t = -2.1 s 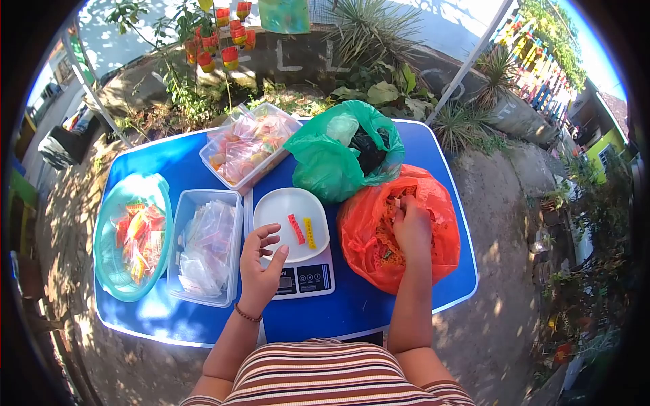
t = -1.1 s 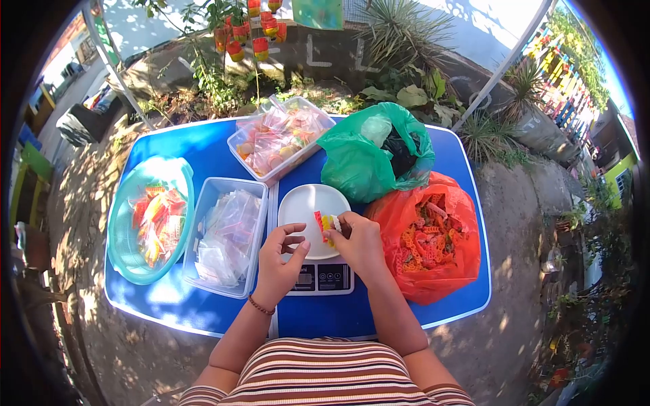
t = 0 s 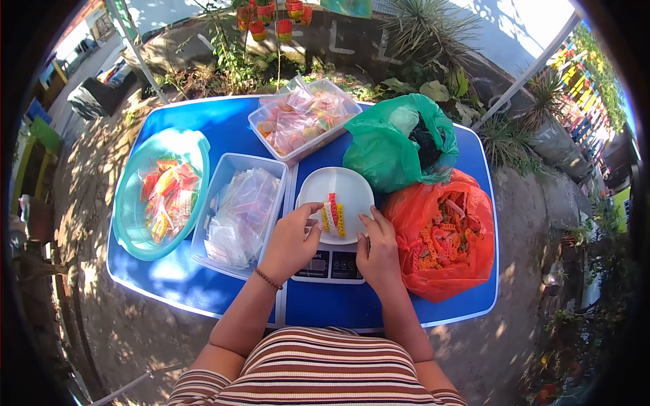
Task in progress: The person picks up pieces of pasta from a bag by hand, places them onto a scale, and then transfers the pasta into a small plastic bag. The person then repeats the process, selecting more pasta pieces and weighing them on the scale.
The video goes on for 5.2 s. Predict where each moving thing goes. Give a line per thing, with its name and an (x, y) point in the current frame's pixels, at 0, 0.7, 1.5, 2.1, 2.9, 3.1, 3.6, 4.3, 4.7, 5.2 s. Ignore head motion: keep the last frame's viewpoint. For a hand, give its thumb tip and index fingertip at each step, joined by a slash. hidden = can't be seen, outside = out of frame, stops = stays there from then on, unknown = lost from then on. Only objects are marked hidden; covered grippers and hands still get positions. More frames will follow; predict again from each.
red pasta piece: (333, 208) (333, 208) (333, 208) (333, 208) (333, 208) (333, 208) (331, 202) (412, 221) (412, 226) (366, 211)
yellow pasta piece: (341, 220) (341, 220) (341, 220) (341, 220) (341, 220) (341, 220) (334, 214) (405, 235) (404, 240) (368, 226)
yellow pasta piece: (325, 218) (325, 218) (325, 218) (325, 218) (325, 218) (325, 218) (352, 223) (404, 231) (404, 236) (365, 220)
white pasta piece: (330, 219) (330, 219) (330, 219) (330, 219) (330, 219) (330, 219) (361, 227) (418, 240) (418, 246) (378, 225)
left hand: (319, 225)/(320, 207) (312, 233)/(315, 214) (314, 235)/(317, 218) (309, 236)/(314, 220) (308, 237)/(311, 222) (307, 237)/(310, 222) (304, 235)/(307, 220) (306, 238)/(310, 221) stops
right hand: (362, 235)/(363, 218) (371, 245)/(370, 230) (357, 285)/(353, 266) (352, 283)/(349, 270) (359, 261)/(356, 254) (342, 239)/(346, 227) (329, 225)/(335, 206) (402, 244)/(408, 221) (401, 250)/(410, 226) (372, 233)/(374, 214)

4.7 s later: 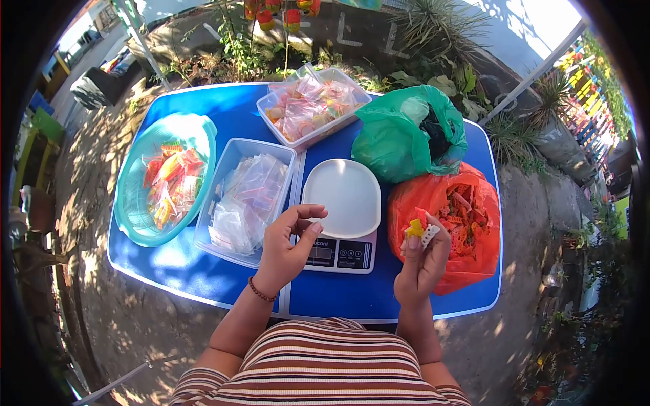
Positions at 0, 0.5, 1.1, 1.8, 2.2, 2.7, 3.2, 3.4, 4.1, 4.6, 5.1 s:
red pasta piece: (421, 215) (377, 200) (343, 195) (350, 197) (350, 197) (350, 197) (343, 194) (345, 194) (353, 200) (325, 219) (301, 215)
yellow pasta piece: (413, 229) (377, 215) (339, 211) (349, 217) (349, 217) (349, 217) (340, 211) (339, 201) (339, 199) (316, 218) (297, 236)
yellow pasta piece: (416, 224) (375, 208) (342, 202) (348, 204) (348, 204) (348, 204) (339, 202) hidden hidden hidden hidden
white pasta piece: (430, 234) (389, 213) (338, 206) (343, 209) (343, 209) (343, 209) (335, 205) hidden hidden hidden (300, 224)
left hand: (315, 227)/(319, 211) (317, 228)/(321, 211) (316, 229)/(318, 212) (320, 227)/(323, 211) (318, 227)/(321, 212) (316, 229)/(319, 213) (312, 230)/(315, 214) (312, 231)/(316, 215) (314, 232)/(317, 216) (320, 218)/(333, 209) (290, 206)/(301, 205)
right hand: (412, 238)/(421, 215) (382, 221)/(384, 201) (347, 207)/(353, 189) (364, 247)/(366, 238) (366, 248)/(365, 239) (365, 230)/(365, 215) (346, 216)/(346, 203) (344, 213)/(347, 203) (345, 202)/(350, 196) (329, 235)/(328, 223) (364, 264)/(358, 246)

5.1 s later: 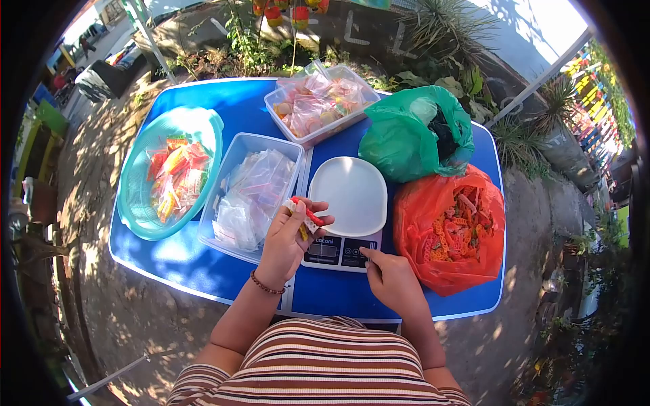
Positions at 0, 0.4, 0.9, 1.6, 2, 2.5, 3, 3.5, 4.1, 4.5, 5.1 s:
red pasta piece: (308, 212) (308, 211) (313, 214) (328, 221) (343, 234) (350, 191) (358, 181) (355, 186) (368, 193) stops
yellow pasta piece: (303, 232) (304, 231) (307, 233) (320, 241) (334, 228) (345, 201) stops
white pasta piece: (307, 221) (307, 220) (312, 222) (328, 233) (333, 232) (342, 193) (351, 200) stops
left hand: (297, 202)/(308, 202) (297, 201)/(307, 200) (302, 204)/(312, 202) (317, 211)/(332, 210) (339, 230)/(357, 222) (309, 207)/(322, 193) (306, 208)/(326, 199) (307, 208)/(327, 202) (302, 209)/(322, 204) (307, 212)/(327, 208) (310, 212)/(330, 209)
right hand: (369, 263)/(363, 245) (368, 276)/(365, 252) (366, 270)/(364, 253) (358, 251)/(358, 232) (339, 250)/(345, 239) (347, 206)/(353, 203) (352, 199)/(358, 195) (368, 199)/(363, 193) (371, 249)/(370, 245) (365, 260)/(364, 255) (361, 269)/(355, 256)

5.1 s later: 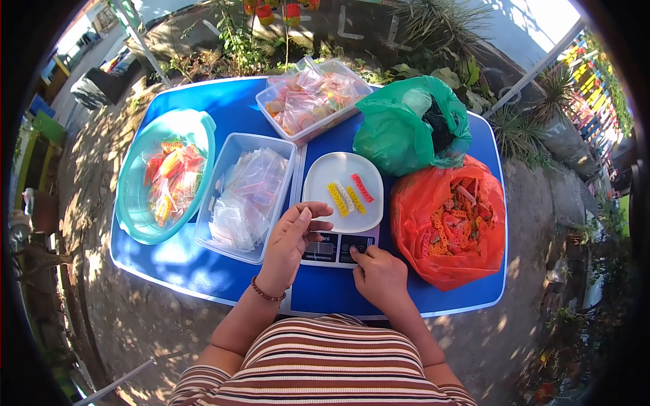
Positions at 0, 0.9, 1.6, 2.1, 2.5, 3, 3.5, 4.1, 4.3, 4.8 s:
right hand: (359, 266)/(353, 252) (355, 276)/(347, 266) (367, 265)/(363, 253) (365, 265)/(363, 252) (364, 266)/(362, 253) (361, 261)/(364, 260) (361, 263)/(362, 258) (363, 228)/(362, 217) (349, 202)/(354, 184) (341, 213)/(344, 198)

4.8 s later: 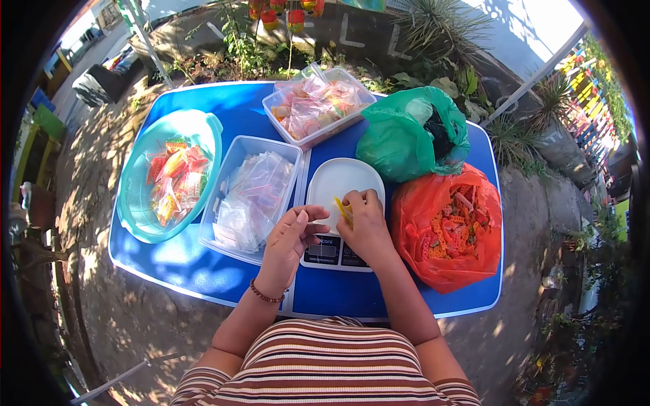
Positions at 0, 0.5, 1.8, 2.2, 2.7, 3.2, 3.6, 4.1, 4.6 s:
red pasta piece: hidden hidden hidden hidden hidden hidden (343, 215) (355, 206) (355, 206)
yellow pasta piece: (342, 209) (349, 236) (345, 229) (354, 253) (358, 255) (367, 224) hidden hidden hidden
yellow pasta piece: (348, 210) (364, 207) (363, 222) (365, 228) (354, 224) (343, 221) (336, 211) (339, 206) (339, 206)
white pasta piece: (351, 204) (353, 206) (353, 227) (355, 229) (351, 231) (355, 214) (336, 211) (347, 199) (347, 199)
left hand: (299, 212)/(319, 209) (299, 215)/(321, 212) (340, 237)/(346, 225) (343, 241)/(344, 235) (344, 241)/(339, 231) (326, 223)/(326, 217) (311, 222)/(318, 217) (311, 221)/(318, 217) unknown
right hand: (345, 217)/(347, 202) (358, 214)/(361, 203) (349, 231)/(350, 226) (351, 239)/(349, 229) (354, 241)/(343, 231) (352, 220)/(351, 214) (348, 205)/(350, 202) (358, 188)/(361, 190) (358, 187)/(362, 178)

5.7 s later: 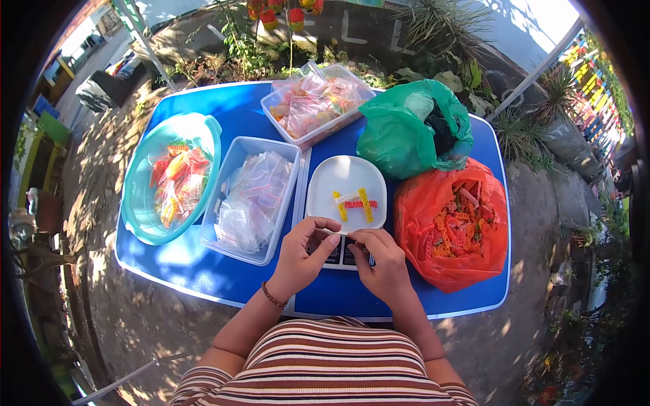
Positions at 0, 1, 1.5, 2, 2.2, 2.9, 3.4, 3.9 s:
yellow pasta piece: (366, 205) (366, 205) (366, 205) (366, 205) (361, 206) (349, 244) (343, 260) (345, 268)
small clear plastic bag: hidden hidden (325, 261) (332, 260) (330, 259) (335, 270) (341, 262) (342, 268)
left hand: (334, 238)/(335, 228) (249, 207)/(252, 193) (329, 247)/(326, 215) (336, 245)/(341, 242) (335, 250)/(336, 246) (347, 267)/(345, 257) (343, 256)/(346, 252) (344, 255)/(349, 249)
right hand: (355, 247)/(354, 236) (321, 233)/(317, 222) (343, 248)/(342, 233) (373, 220)/(373, 208) (369, 217)/(369, 206) (362, 239)/(362, 226) (357, 252)/(358, 239) (355, 253)/(359, 245)

